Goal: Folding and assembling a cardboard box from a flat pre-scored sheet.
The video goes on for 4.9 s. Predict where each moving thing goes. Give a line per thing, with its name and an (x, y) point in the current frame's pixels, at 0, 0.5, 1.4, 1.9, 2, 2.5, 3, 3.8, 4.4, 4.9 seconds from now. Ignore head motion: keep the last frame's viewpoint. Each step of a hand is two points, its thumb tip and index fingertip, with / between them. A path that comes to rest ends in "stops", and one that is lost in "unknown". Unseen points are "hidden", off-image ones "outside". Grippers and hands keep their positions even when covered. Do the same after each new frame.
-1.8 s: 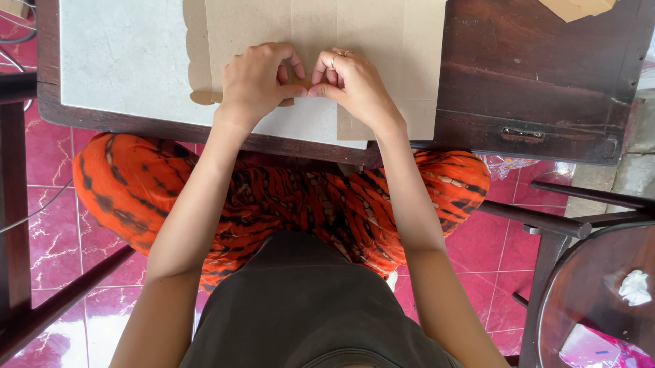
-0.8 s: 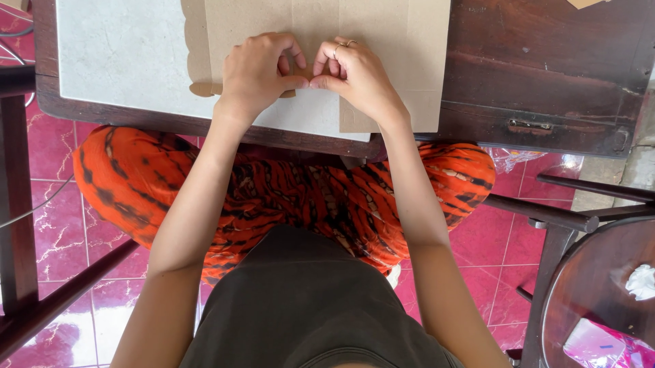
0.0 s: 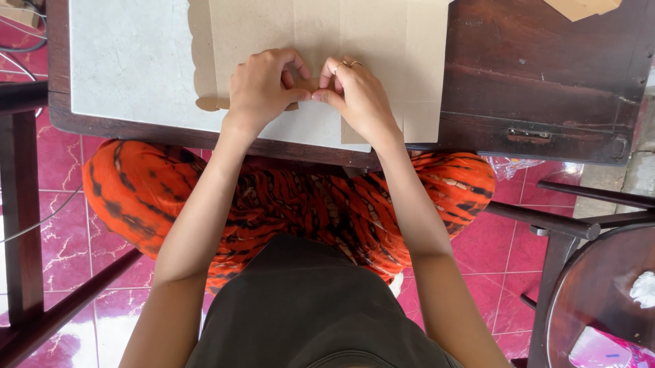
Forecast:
brown pre-scored cardboard box sheet: (315, 31) (315, 35) (316, 38) (315, 40) (316, 40) (315, 39) (316, 42) (310, 42) (263, 34) (266, 41)
left hand: (308, 96)/(305, 81) (308, 97)/(304, 81) (307, 98)/(304, 81) (306, 98)/(303, 82) (307, 98)/(303, 82) (307, 99)/(304, 83) (306, 99)/(303, 83) (310, 97)/(311, 77) (255, 71)/(250, 76) (295, 99)/(293, 111)
right hand: (313, 94)/(327, 91) (314, 95)/(326, 92) (312, 96)/(326, 91) (312, 97)/(326, 91) (312, 97)/(325, 92) (311, 98)/(325, 93) (311, 97)/(326, 93) (322, 90)/(325, 84) (353, 123)/(327, 68) (341, 88)/(342, 90)

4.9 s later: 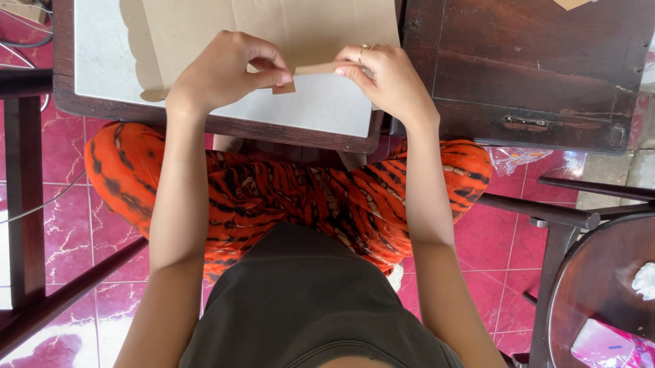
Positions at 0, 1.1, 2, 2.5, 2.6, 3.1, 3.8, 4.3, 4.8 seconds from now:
brown pre-scored cardboard box sheet: (261, 18) (263, 7) (263, 11) (255, 22) (254, 21) (256, 32) (239, 62) (224, 40) (196, 3)
left hand: (290, 77)/(288, 89) (312, 80)/(297, 7) (314, 79)/(301, 34) (313, 85)/(297, 34) (315, 86)/(297, 35) (316, 93)/(301, 45) (296, 89)/(283, 59) (281, 87)/(277, 50) (254, 76)/(252, 58)
right hand: (335, 67)/(337, 70) (311, 76)/(318, 22) (325, 80)/(313, 33) (320, 82)/(313, 35) (317, 83)/(310, 35) (315, 95)/(322, 33) (307, 95)/(306, 51) (333, 99)/(321, 46) (349, 89)/(343, 50)

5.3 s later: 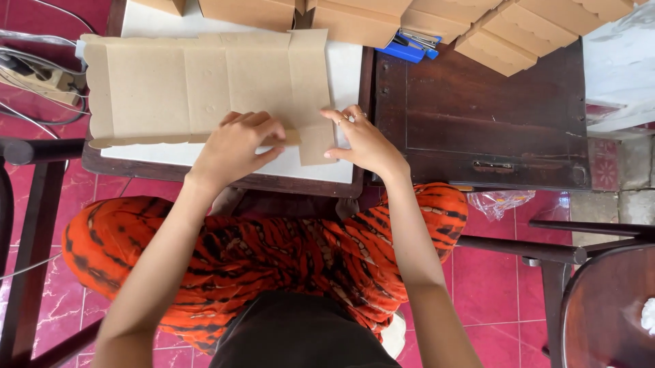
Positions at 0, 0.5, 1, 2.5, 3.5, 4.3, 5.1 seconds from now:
left hand: (277, 146)/(278, 138) (294, 186)/(288, 145) (312, 165)/(296, 141) (315, 185)/(311, 129) (314, 173)/(313, 135) (321, 183)/(328, 121) (330, 141)/(315, 126)
right hand: (327, 157)/(321, 116) (328, 177)/(314, 118) (321, 156)/(317, 114) (328, 126)/(323, 96) (329, 148)/(328, 110) (337, 140)/(340, 120) (330, 140)/(332, 136)

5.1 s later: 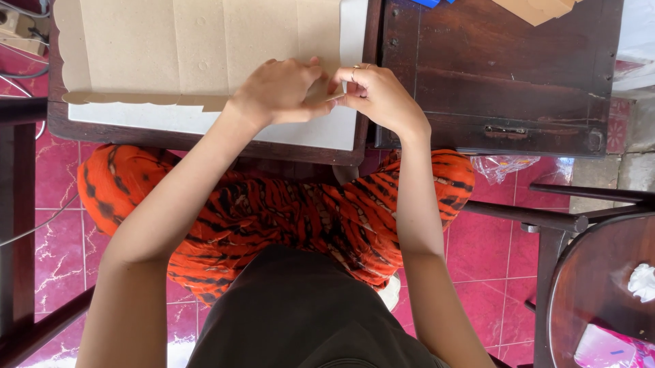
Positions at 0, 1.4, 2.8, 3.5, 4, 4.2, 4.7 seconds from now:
left hand: (333, 103)/(316, 84) (304, 103)/(314, 44) (328, 65)/(319, 21) stops
right hand: (334, 102)/(335, 96) (342, 68)/(359, 76) (336, 66)/(329, 26) (338, 67)/(328, 35) stops

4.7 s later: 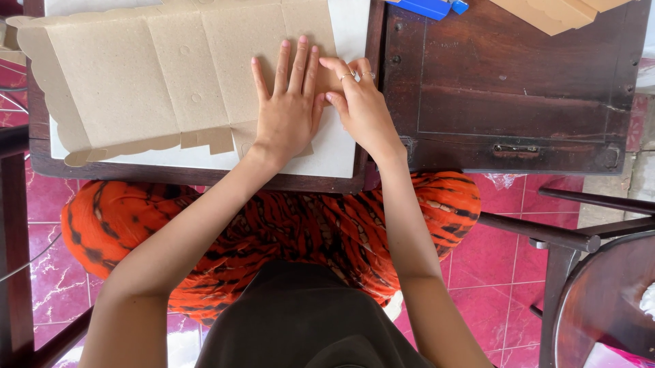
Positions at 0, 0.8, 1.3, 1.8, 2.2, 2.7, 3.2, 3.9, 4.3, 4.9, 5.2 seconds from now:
brown pre-scored cardboard box sheet: (190, 75) (191, 75) (190, 76) (186, 78) (199, 93) (226, 89) (227, 78) (239, 87) (239, 85) stops
left hand: (327, 93)/(316, 48) (330, 98)/(319, 52) (329, 98)/(320, 57) (332, 92)/(331, 93) (314, 87)/(332, 76) (329, 84)/(299, 24) (327, 81)/(303, 25) (335, 99)/(315, 44) (336, 97)/(317, 42) (336, 89)/(322, 38) (332, 91)/(324, 40)
right hand: (331, 93)/(323, 60) (331, 98)/(325, 58) (330, 102)/(327, 61) (366, 73)/(350, 40) (328, 119)/(327, 59) (362, 131)/(357, 53) (351, 144)/(338, 66) (358, 76)/(362, 23) (371, 62)/(385, 19) (377, 61)/(384, 21) (364, 62)/(360, 34)

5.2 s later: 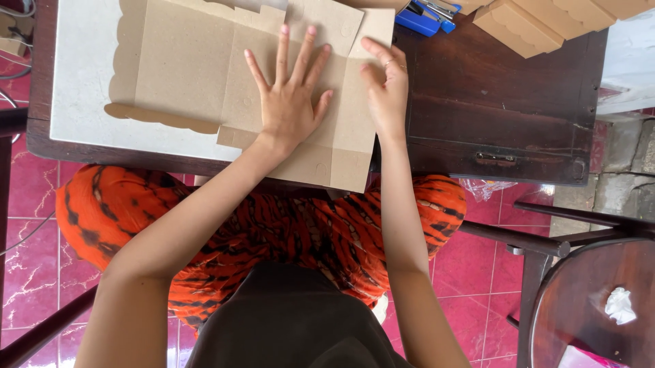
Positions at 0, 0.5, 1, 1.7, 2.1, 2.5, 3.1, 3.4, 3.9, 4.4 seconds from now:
left hand: (335, 90)/(331, 42) (322, 89)/(347, 48) (338, 83)/(336, 35) (334, 76)/(331, 31) (323, 72)/(315, 25) (315, 62)/(316, 27) (328, 74)/(333, 40) (328, 74)/(334, 43) (331, 79)/(333, 43) (317, 74)/(322, 36)
right hand: (366, 65)/(363, 40) (366, 66)/(366, 37) (365, 67)/(367, 36) (367, 68)/(377, 30) (340, 67)/(349, 29) (304, 81)/(325, 41) (328, 74)/(345, 43) (329, 72)/(345, 42) (336, 96)/(339, 69) (324, 102)/(327, 62)

